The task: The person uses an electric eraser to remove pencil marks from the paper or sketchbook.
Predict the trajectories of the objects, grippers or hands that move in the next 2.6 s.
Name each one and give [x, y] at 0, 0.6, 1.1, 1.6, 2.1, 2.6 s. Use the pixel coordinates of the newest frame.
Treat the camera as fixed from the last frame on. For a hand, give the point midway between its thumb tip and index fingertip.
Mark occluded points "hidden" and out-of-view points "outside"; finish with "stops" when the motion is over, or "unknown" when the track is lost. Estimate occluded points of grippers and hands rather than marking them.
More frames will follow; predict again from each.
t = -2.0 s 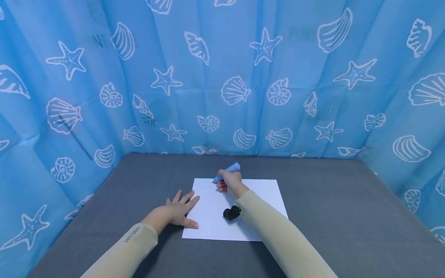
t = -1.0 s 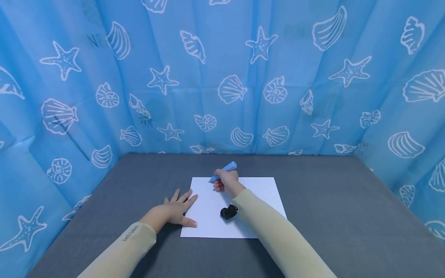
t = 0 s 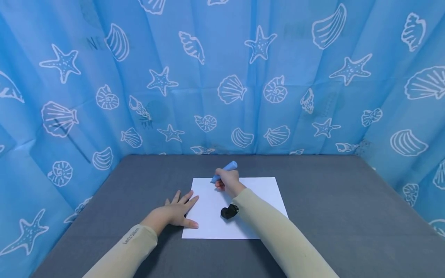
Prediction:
light blue electric eraser: [225, 171] [228, 171] [266, 171] [311, 186] [307, 193] hidden
right hand: [221, 175] [224, 176] [265, 171] [313, 183] [316, 192] unknown

